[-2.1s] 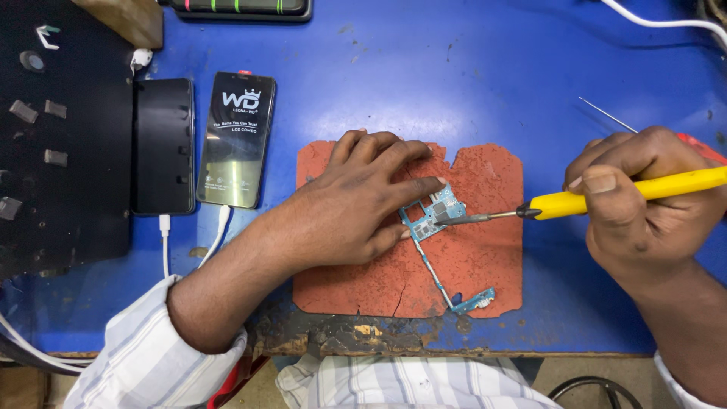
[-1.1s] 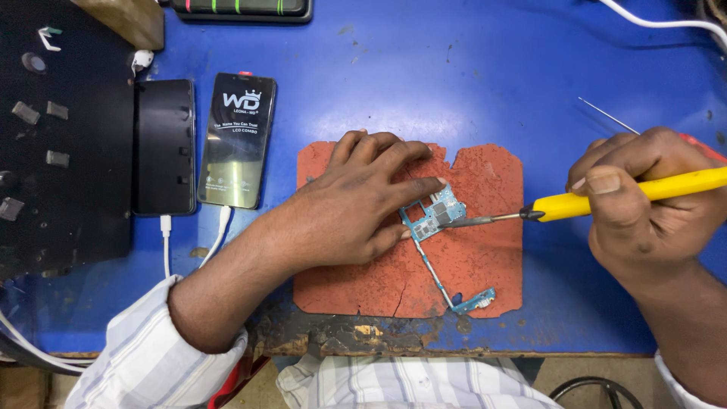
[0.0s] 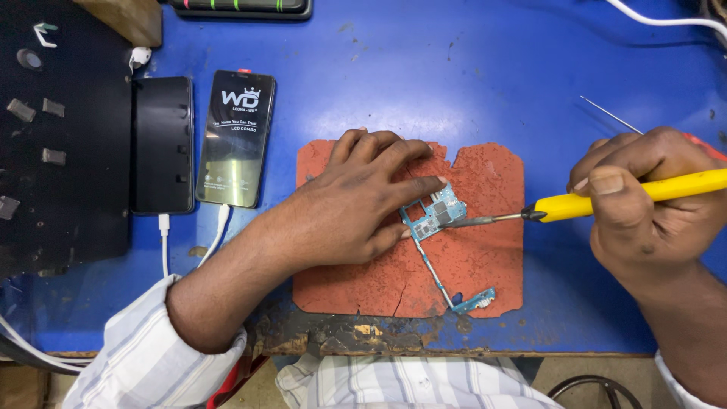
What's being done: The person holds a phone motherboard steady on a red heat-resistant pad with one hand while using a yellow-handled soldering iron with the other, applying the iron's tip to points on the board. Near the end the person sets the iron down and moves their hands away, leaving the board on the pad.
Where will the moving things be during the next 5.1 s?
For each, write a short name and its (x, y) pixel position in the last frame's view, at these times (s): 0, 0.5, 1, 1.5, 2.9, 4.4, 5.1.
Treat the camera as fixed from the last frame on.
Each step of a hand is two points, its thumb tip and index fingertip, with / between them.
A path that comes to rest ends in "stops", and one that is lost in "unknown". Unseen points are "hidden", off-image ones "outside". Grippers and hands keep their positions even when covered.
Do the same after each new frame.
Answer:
right hand: (607, 170)/(609, 185) (606, 169)/(608, 187) (604, 167)/(606, 185) (602, 167)/(604, 184) (598, 164)/(600, 185) (589, 168)/(592, 179) (591, 167)/(595, 184)

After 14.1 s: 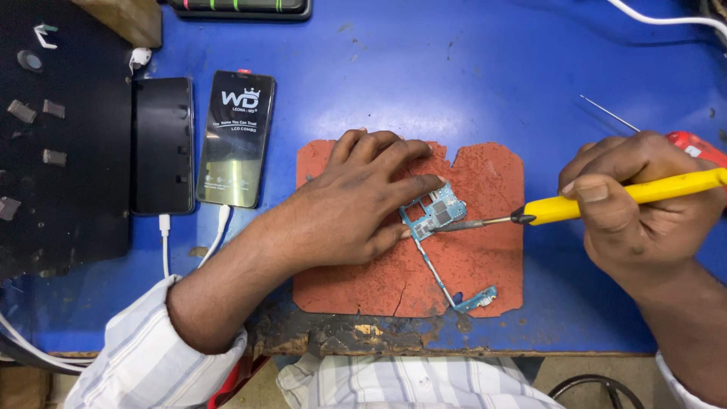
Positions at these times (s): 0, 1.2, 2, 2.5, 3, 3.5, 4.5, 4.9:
right hand: (586, 174)/(590, 189) (586, 180)/(591, 189) (580, 194)/(587, 199) (581, 201)/(585, 197) (583, 195)/(586, 194) (579, 188)/(580, 190) (576, 185)/(578, 185) (578, 182)/(580, 183)

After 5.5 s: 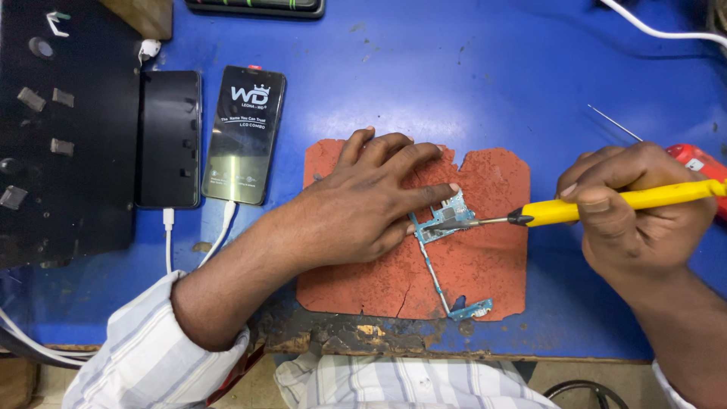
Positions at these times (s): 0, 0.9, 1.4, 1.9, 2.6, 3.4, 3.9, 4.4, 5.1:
yellow-handled soldering iron: (561, 211) (571, 215) (580, 212) (581, 213) (576, 213) (584, 213) (595, 208) (593, 205) (590, 203)
left hand: (406, 234)/(449, 196) (406, 225)/(428, 198) (407, 225)/(428, 199) (400, 226)/(423, 198) (399, 224)/(417, 199) (395, 224)/(418, 199) stops
right hand: (584, 192)/(586, 194) (603, 187)/(605, 198) (616, 183)/(616, 194) (619, 180)/(620, 191) (612, 179)/(614, 192) (624, 179)/(623, 194) (632, 171)/(629, 189) (633, 168)/(629, 185) (630, 165)/(627, 182)

